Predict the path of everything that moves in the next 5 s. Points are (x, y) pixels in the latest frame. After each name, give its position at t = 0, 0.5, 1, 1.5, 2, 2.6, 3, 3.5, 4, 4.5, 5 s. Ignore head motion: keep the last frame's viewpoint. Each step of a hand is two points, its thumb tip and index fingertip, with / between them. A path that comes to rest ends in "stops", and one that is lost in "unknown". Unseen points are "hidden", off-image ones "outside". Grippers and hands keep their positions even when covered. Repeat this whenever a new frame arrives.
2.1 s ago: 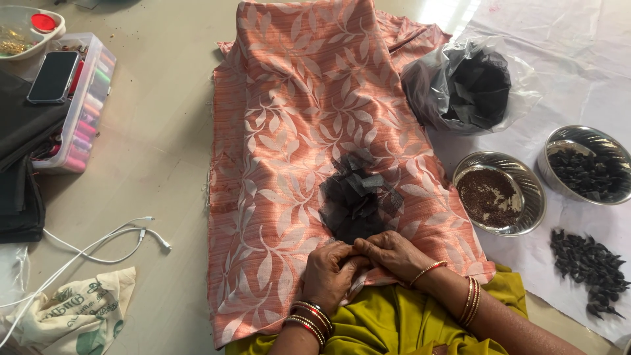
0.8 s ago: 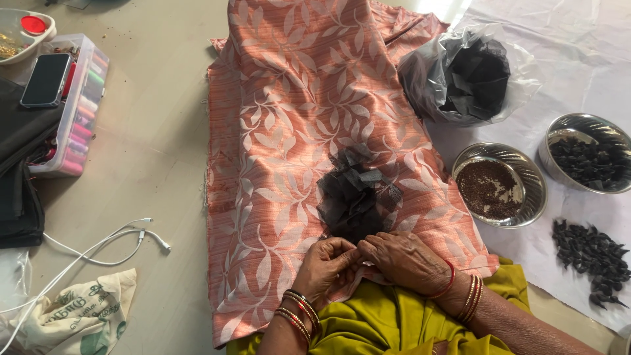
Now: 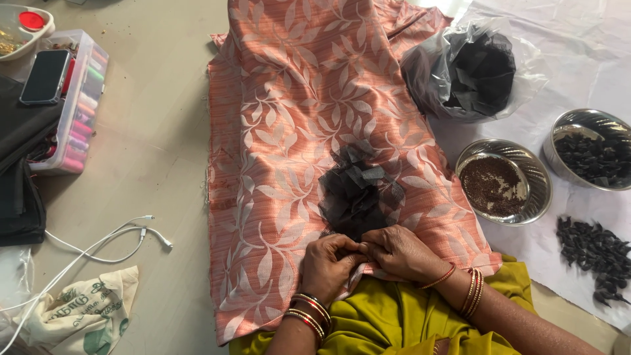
left hand: (363, 257)/(361, 250) (358, 248)/(360, 242) (358, 249)/(352, 230) (354, 243)/(347, 220) (357, 246)/(361, 242) (356, 247)/(357, 248) (357, 250)/(356, 249) (357, 251)/(354, 248) (363, 257)/(358, 250) (366, 260)/(359, 246) (358, 250)/(350, 239)
right hand: (364, 250)/(374, 251) (363, 244)/(374, 250) (361, 241)/(372, 254) (362, 238)/(368, 251) (364, 261)/(370, 249) (363, 247)/(371, 248) (363, 247)/(371, 248) (362, 248)/(366, 248) (367, 255)/(371, 254) (371, 259)/(374, 266) (372, 266)/(375, 249)

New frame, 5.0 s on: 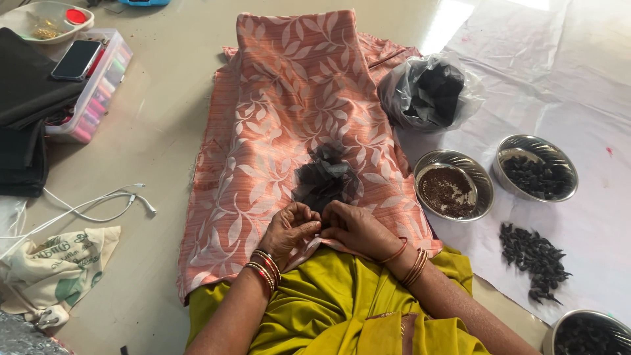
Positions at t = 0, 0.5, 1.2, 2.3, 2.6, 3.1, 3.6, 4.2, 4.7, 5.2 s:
left hand: (316, 224)/(310, 214) (317, 224)/(313, 215) (324, 228)/(311, 219) (320, 214)/(318, 213) (306, 205)/(305, 206) (297, 197)/(297, 197) (288, 193)/(291, 194) (308, 198)/(306, 196) (310, 201)/(307, 199) (310, 202)/(305, 194)
right hand: (324, 233)/(329, 223) (326, 238)/(329, 221) (326, 235)/(335, 231) (480, 212)/(472, 209) (527, 239)/(527, 239) (459, 197)/(460, 193) (315, 186)/(316, 179) (317, 203)/(306, 181) (316, 196)/(307, 189) (317, 192)/(309, 179)

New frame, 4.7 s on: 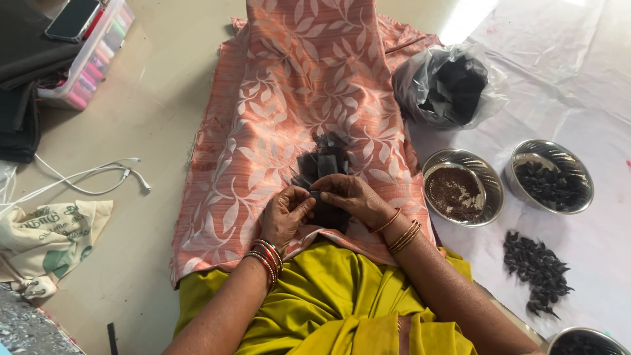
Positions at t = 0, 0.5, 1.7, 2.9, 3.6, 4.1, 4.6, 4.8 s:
small sheer black fabric square: (314, 193) (316, 191) (311, 192) (313, 197) (316, 204) (313, 203) (320, 205) (320, 204)
right hand: (322, 198)/(312, 189) (323, 195)/(315, 179) (319, 201)/(311, 188) (321, 199)/(315, 197) (325, 198)/(322, 196) (320, 211)/(317, 201) (324, 200)/(323, 195) (325, 199)/(324, 196)

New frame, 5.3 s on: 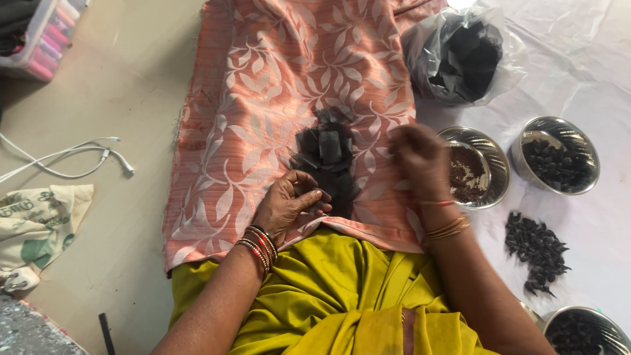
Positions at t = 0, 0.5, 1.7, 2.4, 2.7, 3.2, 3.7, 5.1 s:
small sheer black fabric square: (319, 198) (323, 204) (333, 208) (329, 208) (329, 208) (329, 204) (333, 206) (335, 203)
left hand: (316, 191)/(315, 185) (320, 194)/(325, 192) (325, 205)/(336, 198) (329, 211)/(344, 198) (329, 210)/(344, 200) (327, 210)/(343, 199) (326, 214)/(345, 199) (327, 204)/(339, 198)
right hand: (394, 138)/(392, 136) (454, 199)/(467, 190) (351, 201)/(346, 195) (338, 205)/(334, 199) (338, 204)/(332, 199) (342, 198)/(331, 196) (352, 187)/(343, 183) (348, 200)/(346, 191)

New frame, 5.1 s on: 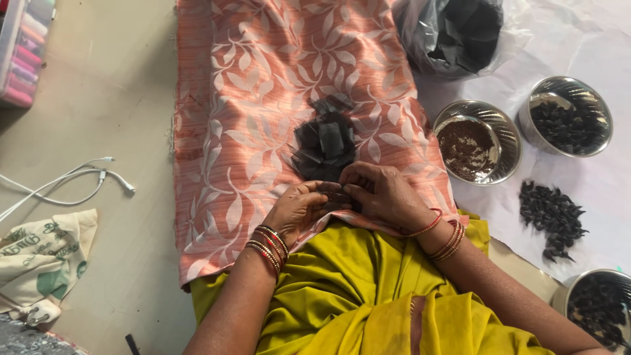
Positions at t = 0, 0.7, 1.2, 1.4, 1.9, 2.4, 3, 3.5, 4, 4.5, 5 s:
left hand: (326, 197)/(339, 188) (326, 198)/(333, 191) (324, 193)/(325, 181) (322, 186)/(320, 181) (329, 189)/(330, 183) (331, 191)/(330, 179) (330, 190)/(331, 185) stops
right hand: (348, 191)/(344, 181) (346, 200)/(340, 196) (346, 190)/(341, 187) (346, 185)/(343, 180) (341, 192)/(337, 177) (344, 184)/(343, 178) (343, 196)/(339, 190) stops

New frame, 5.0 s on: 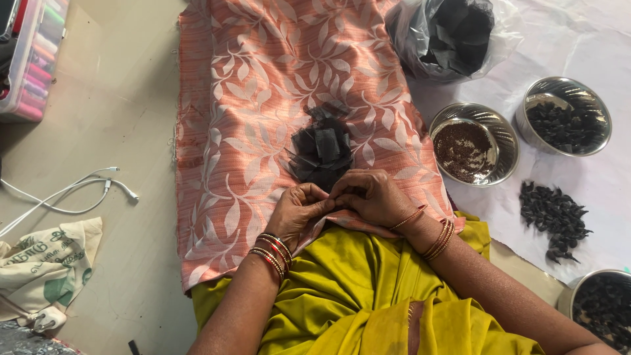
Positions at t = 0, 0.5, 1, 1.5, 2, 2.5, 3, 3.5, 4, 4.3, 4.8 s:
small sheer black fabric square: (332, 202) (330, 202) (332, 201) (335, 203) (334, 203) (336, 198) (342, 199) (350, 200) stops
left hand: (329, 202)/(325, 196) (328, 204)/(325, 197) (329, 201)/(328, 198) (333, 205)/(331, 200) (330, 204)/(328, 200) (335, 202)/(331, 196) (338, 191)/(348, 196) (348, 200)/(344, 198) (348, 201)/(343, 195) (349, 203)/(350, 193) (351, 202)/(350, 198)
right hand: (338, 203)/(335, 197) (337, 205)/(332, 198) (338, 205)/(340, 196) (344, 204)/(341, 196) (339, 208)/(340, 200) (338, 198)/(341, 197) (355, 196)/(347, 191) (358, 198)/(355, 192) stops

